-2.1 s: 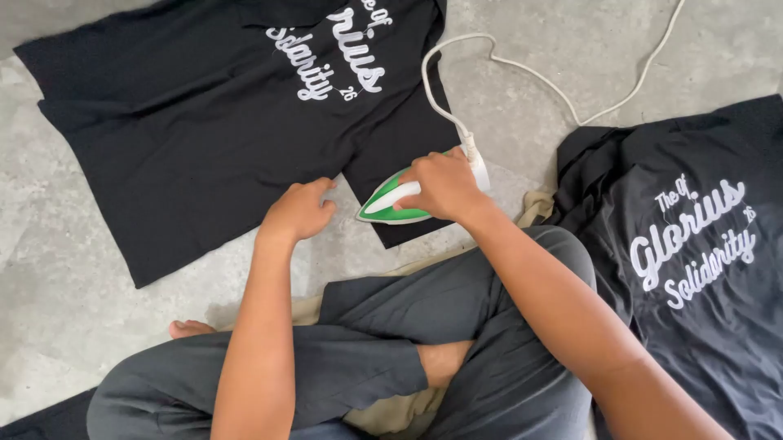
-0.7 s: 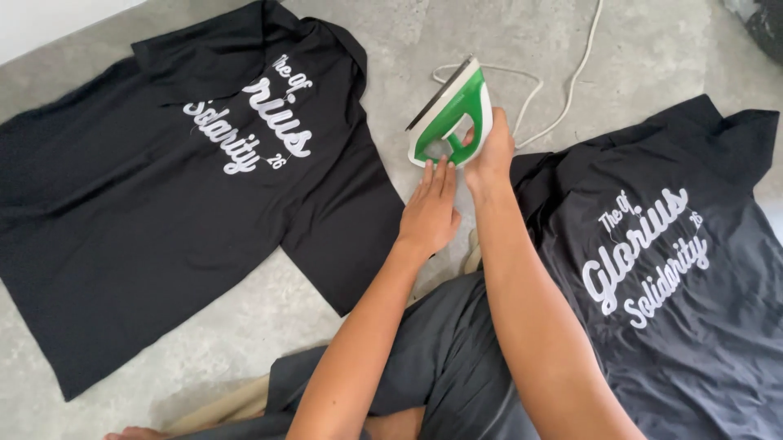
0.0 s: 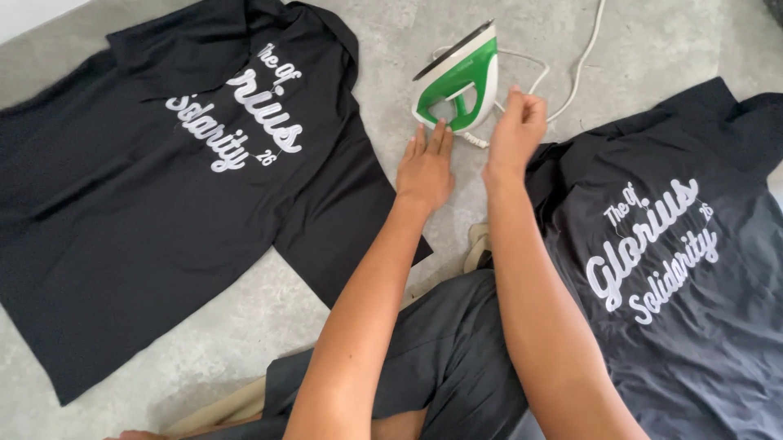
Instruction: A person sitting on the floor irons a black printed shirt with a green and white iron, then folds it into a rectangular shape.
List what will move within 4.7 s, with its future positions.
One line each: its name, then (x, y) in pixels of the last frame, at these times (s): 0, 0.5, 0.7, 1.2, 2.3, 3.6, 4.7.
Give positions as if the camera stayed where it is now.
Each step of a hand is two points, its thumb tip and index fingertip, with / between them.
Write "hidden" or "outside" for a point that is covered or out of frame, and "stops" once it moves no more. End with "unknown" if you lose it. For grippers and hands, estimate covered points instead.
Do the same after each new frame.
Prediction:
black T-shirt with white lettering: (196, 189) (196, 189) (196, 189) (188, 184) (191, 183) (192, 192) (209, 162)
left hand: (445, 172)/(447, 130) (328, 285)/(335, 270) (301, 328)/(317, 301) (292, 331)/(300, 332) (281, 271)/(273, 264) (297, 274)/(294, 264) (243, 315)/(228, 304)
right hand: (516, 88)/(509, 103) (395, 219)/(383, 216) (398, 222)/(386, 212) (404, 235)/(405, 232) (369, 213)/(373, 203) (305, 262)/(307, 254) (344, 196)/(351, 194)

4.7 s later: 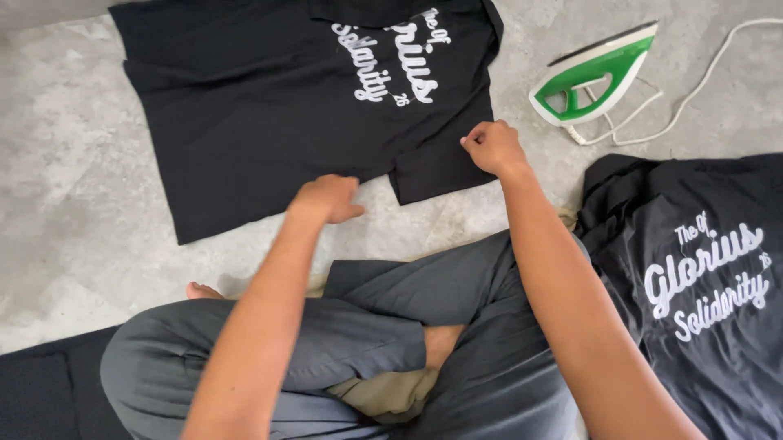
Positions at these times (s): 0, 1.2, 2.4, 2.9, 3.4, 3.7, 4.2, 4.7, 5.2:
black T-shirt with white lettering: (318, 104) (308, 114) (335, 131) (311, 144) (320, 143) (323, 140) (336, 133) stops
left hand: (361, 212)/(347, 201) (172, 258)/(158, 258) (316, 190)/(313, 170) (488, 122)/(503, 99) (497, 111)/(503, 91) (501, 94)/(506, 86) (511, 82)/(514, 79) (504, 94)/(503, 88) (486, 155)/(483, 151)
right hand: (466, 142)/(470, 144) (491, 134)/(501, 142) (511, 137)/(524, 136) (510, 148)/(513, 145) (511, 127)/(513, 140) (514, 125)/(515, 136) (524, 122)/(525, 139) (521, 118)/(522, 129) (509, 128)/(520, 142)

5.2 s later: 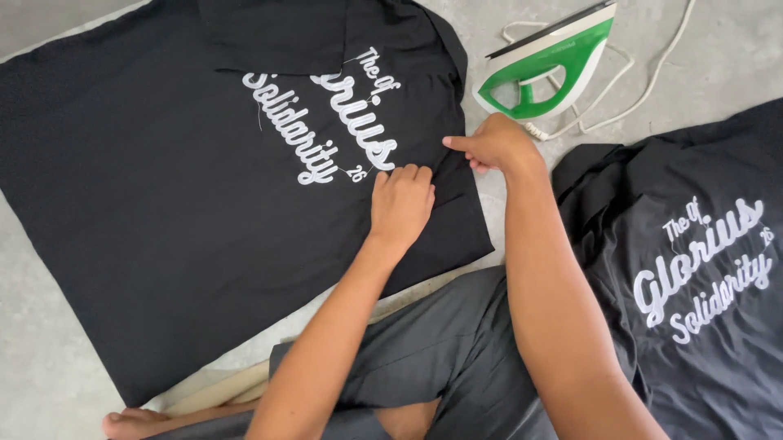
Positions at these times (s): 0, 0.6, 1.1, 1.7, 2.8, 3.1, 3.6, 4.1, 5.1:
black T-shirt with white lettering: (251, 177) (248, 176) (251, 178) (246, 180) (249, 181) (249, 179) (261, 157) (248, 179) (243, 181)
left hand: (430, 186)/(425, 182) (423, 178)/(421, 184) (431, 185)/(430, 179) (432, 201)/(438, 190) (414, 195)/(413, 187) (406, 204)/(400, 172) (442, 229)/(426, 186) (324, 240)/(312, 198) (121, 248)/(77, 233)
right hand: (454, 145)/(470, 158) (444, 176)/(459, 177) (447, 173)/(459, 176) (450, 160)/(460, 167) (452, 160)/(467, 164) (450, 162)/(467, 165) (458, 135)/(473, 146) (420, 154)/(429, 166) (352, 164)/(363, 120)

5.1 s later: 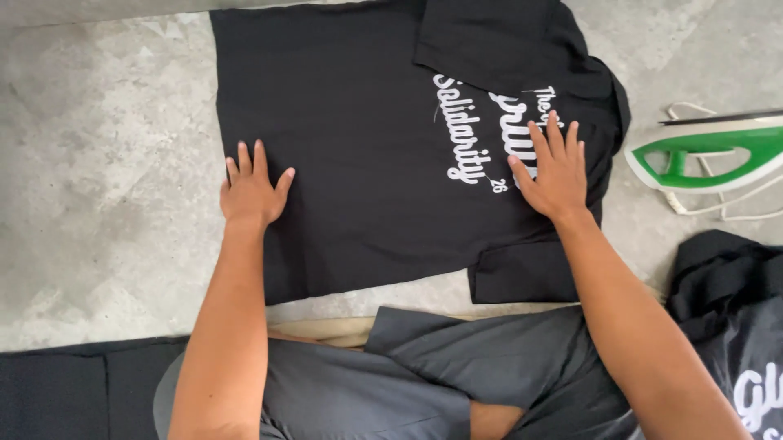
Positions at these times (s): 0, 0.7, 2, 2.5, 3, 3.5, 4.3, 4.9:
green and white iron: (710, 153) (710, 153) (710, 153) (710, 153) (710, 153) (710, 153) (710, 153) (726, 142)
left hand: (289, 171)/(256, 148) (291, 142)/(257, 121) (264, 251)/(254, 185) (244, 298)/(244, 202) (232, 302)/(236, 200) (238, 298)/(237, 203) (414, 241)/(414, 207) (767, 227)/(772, 173)
right hand: (512, 160)/(532, 125) (506, 149)/(530, 115) (453, 181)/(464, 143) (431, 254)/(430, 180) (444, 256)/(449, 171) (455, 213)/(473, 157) (570, 185)/(571, 188) (719, 166)/(742, 168)

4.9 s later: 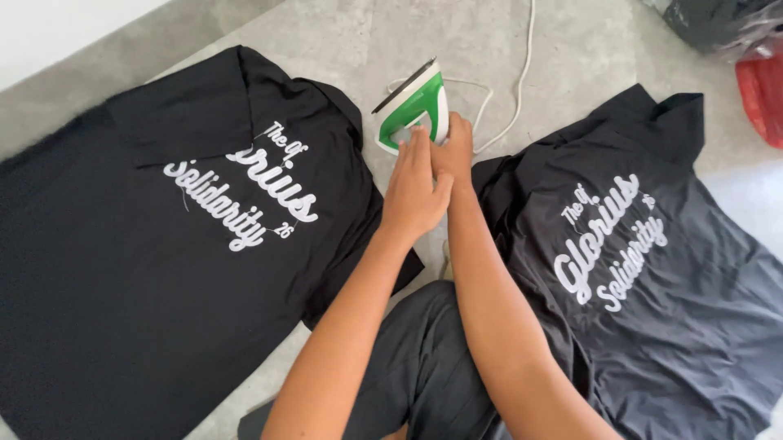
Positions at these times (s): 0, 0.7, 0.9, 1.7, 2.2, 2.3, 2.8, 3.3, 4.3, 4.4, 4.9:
green and white iron: (414, 110) (366, 142) (322, 180) (294, 222) (292, 213) (284, 230) (309, 199) (291, 226) (255, 267) (238, 296) (272, 248)
left hand: (442, 174)/(423, 131) (306, 259)/(302, 227) (177, 349)/(162, 316) outside/(36, 394) outside/(36, 393) outside/(35, 394) outside/(39, 391) outside/(36, 391) outside/(26, 396) outside/(18, 394) outside/(24, 392)
right hand: (417, 131)/(437, 122) (362, 145)/(374, 121) (297, 190)/(312, 174) (277, 265)/(281, 243) (267, 254)/(277, 229) (262, 272)/(268, 247) (280, 233)/(286, 208) (270, 266)/(274, 242) (230, 313)/(236, 287) (209, 348)/(215, 322) (240, 286)/(254, 262)

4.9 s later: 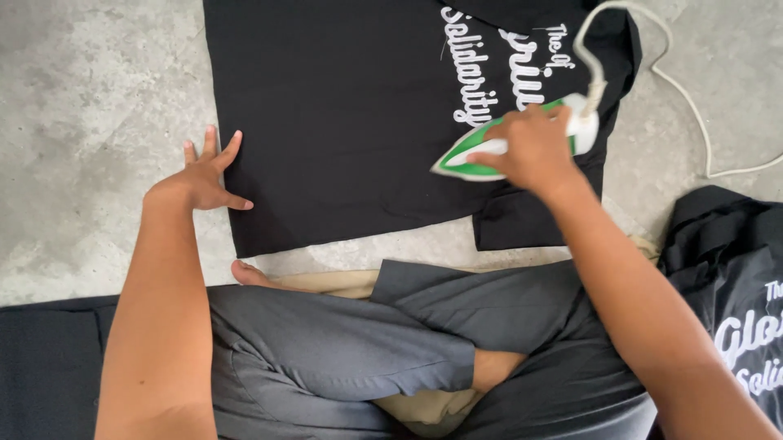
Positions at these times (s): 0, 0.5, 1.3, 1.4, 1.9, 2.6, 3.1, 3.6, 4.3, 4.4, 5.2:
green and white iron: (516, 142) (564, 128) (555, 137) (541, 145) (516, 155) (540, 146) (548, 139) (554, 129) (542, 129) (542, 127) (561, 113)
left hand: (250, 208)/(237, 136) (248, 212)/(238, 144) (244, 212)/(240, 143) (243, 213)/(239, 142) (238, 211)/(237, 138) (253, 180)/(230, 139) (245, 167)/(230, 142) (246, 167)/(233, 143) (240, 162)/(234, 143) stops
right hand: (472, 158)/(492, 144) (524, 153)/(537, 132) (510, 159)/(526, 144) (496, 175)/(510, 157) (469, 160)/(490, 146) (500, 182)/(514, 161) (502, 125)/(528, 117) (514, 96)/(543, 92) (498, 124)/(515, 116) (494, 133)/(516, 116) (522, 85)/(551, 79)

